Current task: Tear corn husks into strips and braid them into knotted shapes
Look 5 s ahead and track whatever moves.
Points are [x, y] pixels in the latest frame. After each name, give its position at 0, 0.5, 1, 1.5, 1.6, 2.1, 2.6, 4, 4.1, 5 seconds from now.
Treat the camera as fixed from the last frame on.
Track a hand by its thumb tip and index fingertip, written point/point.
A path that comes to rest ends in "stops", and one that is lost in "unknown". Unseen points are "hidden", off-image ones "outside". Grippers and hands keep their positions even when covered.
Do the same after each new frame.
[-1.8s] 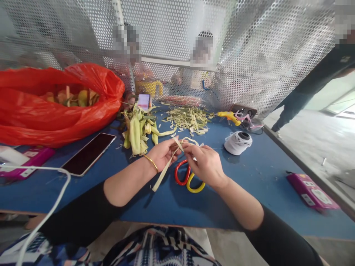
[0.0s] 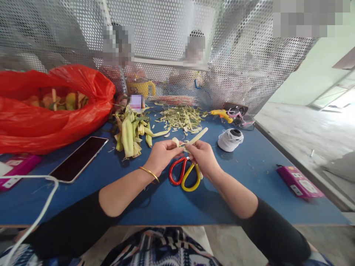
pale corn husk strip braid: [182, 146] [175, 144] [185, 151] [182, 147] [181, 146] [182, 147] [179, 146] [181, 144] stops
left hand: [190, 150]/[186, 147] [182, 142]/[174, 142] [190, 155]/[188, 155] [188, 151]/[185, 153] [185, 148]/[182, 149] [185, 148]/[182, 149] [174, 142]/[176, 142] [184, 146]/[180, 147] [186, 147]/[180, 149] [184, 148]/[183, 148]
right hand: [184, 144]/[189, 150] [178, 154]/[171, 154] [188, 142]/[192, 150] [185, 145]/[187, 147] [187, 145]/[186, 143] [193, 144]/[184, 145] [187, 148]/[177, 148] [188, 147]/[195, 158] [187, 151]/[195, 161] [191, 151]/[196, 158]

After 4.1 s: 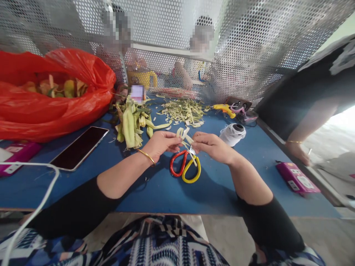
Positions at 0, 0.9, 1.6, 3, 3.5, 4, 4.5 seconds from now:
pale corn husk strip braid: [184, 137] [185, 138] [189, 152] [192, 149] [186, 141] [180, 135] [178, 132]
left hand: [188, 140]/[182, 141] [186, 140]/[185, 141] [187, 155]/[187, 161] [195, 155]/[193, 158] [193, 144]/[187, 147] [189, 138]/[181, 142] [188, 138]/[182, 138]
right hand: [190, 144]/[197, 154] [193, 144]/[198, 151] [186, 140]/[190, 145] [198, 124]/[199, 133] [191, 141]/[190, 147] [183, 147]/[176, 149] [183, 146]/[179, 152]

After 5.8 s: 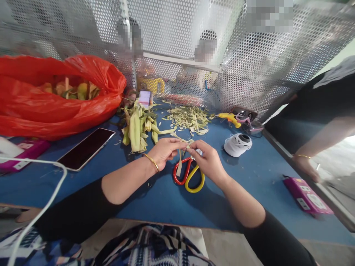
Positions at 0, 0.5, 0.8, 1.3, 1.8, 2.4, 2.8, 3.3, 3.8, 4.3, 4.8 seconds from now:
pale corn husk strip braid: [185, 145] [185, 144] [186, 147] [191, 154] [194, 159] [193, 157] [188, 142] [187, 143] [185, 143] [187, 142] [187, 145]
left hand: [191, 145]/[185, 148] [186, 140]/[184, 144] [190, 143]/[185, 149] [199, 157]/[191, 161] [202, 163]/[201, 170] [197, 153]/[189, 160] [189, 146]/[187, 143] [190, 145]/[187, 144] [188, 144]/[190, 144] [190, 144]/[189, 141] [194, 144]/[188, 146]
right hand: [188, 148]/[189, 154] [197, 142]/[195, 146] [192, 146]/[189, 150] [191, 144]/[188, 151] [191, 146]/[194, 150] [193, 145]/[194, 151] [192, 151]/[183, 152] [188, 152]/[186, 157] [189, 156]/[183, 160] [196, 142]/[194, 142] [191, 147]/[194, 158]

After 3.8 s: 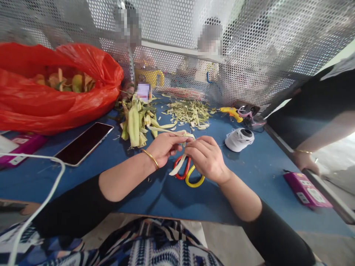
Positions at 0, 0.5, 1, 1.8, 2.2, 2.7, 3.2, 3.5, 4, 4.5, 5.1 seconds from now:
pale corn husk strip braid: [186, 137] [188, 137] [188, 139] [189, 150] [195, 157] [191, 142] [189, 138] [188, 133] [195, 133] [192, 132] [191, 139]
left hand: [189, 139]/[191, 139] [191, 139]/[190, 136] [195, 139]/[189, 141] [195, 149]/[190, 152] [202, 160]/[192, 167] [193, 135]/[192, 143] [190, 134]/[187, 138] [183, 126]/[190, 131] [187, 139]/[196, 133] [190, 135]/[193, 132] [195, 138]/[193, 141]
right hand: [190, 151]/[184, 155] [197, 137]/[195, 137] [192, 142]/[195, 153] [193, 141]/[191, 146] [188, 142]/[192, 147] [201, 133]/[200, 145] [192, 141]/[194, 151] [196, 138]/[195, 142] [196, 138]/[198, 146] [191, 139]/[193, 145] [199, 131]/[194, 144]

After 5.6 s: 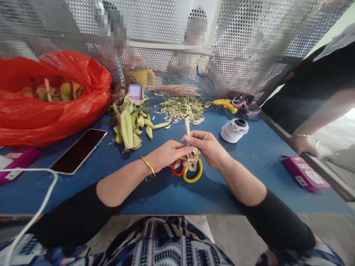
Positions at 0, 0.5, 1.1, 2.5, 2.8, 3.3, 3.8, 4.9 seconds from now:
pale corn husk strip braid: [191, 149] [176, 138] [176, 136] [178, 136] [183, 140] [185, 141] [186, 139] [181, 135]
left hand: [197, 150]/[193, 162] [177, 130]/[180, 135] [179, 132]/[185, 134] [183, 130]/[182, 138] [192, 135]/[189, 147] [194, 144]/[186, 142] [187, 142]/[190, 138] [187, 135]/[183, 136]
right hand: [184, 136]/[182, 143] [178, 154]/[177, 157] [172, 154]/[169, 156] [184, 141]/[180, 140] [188, 136]/[188, 142] [186, 136]/[192, 145] [188, 131]/[193, 141] [189, 133]/[190, 141]

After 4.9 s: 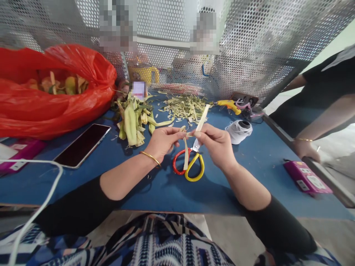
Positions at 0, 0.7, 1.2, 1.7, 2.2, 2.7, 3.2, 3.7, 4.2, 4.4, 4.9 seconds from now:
pale corn husk strip braid: [186, 134] [187, 133] [188, 135] [189, 138] [197, 145] [202, 146] [193, 141] [184, 132] [183, 131] stops
left hand: [191, 133]/[186, 134] [192, 134]/[187, 134] [188, 136]/[188, 136] [189, 141]/[190, 140] [195, 146]/[195, 151] [206, 151]/[199, 157] [198, 144]/[195, 148] [189, 133]/[187, 136] [189, 131]/[184, 136] [188, 129]/[183, 134] [187, 133]/[186, 133]
right hand: [194, 132]/[194, 140] [194, 142]/[202, 150] [195, 145]/[201, 151] [192, 143]/[200, 151] [190, 135]/[194, 139] [197, 118]/[204, 127] [201, 119]/[202, 122] [188, 134]/[189, 137] [194, 128]/[190, 128] [182, 140]/[177, 144] [179, 145]/[181, 150]

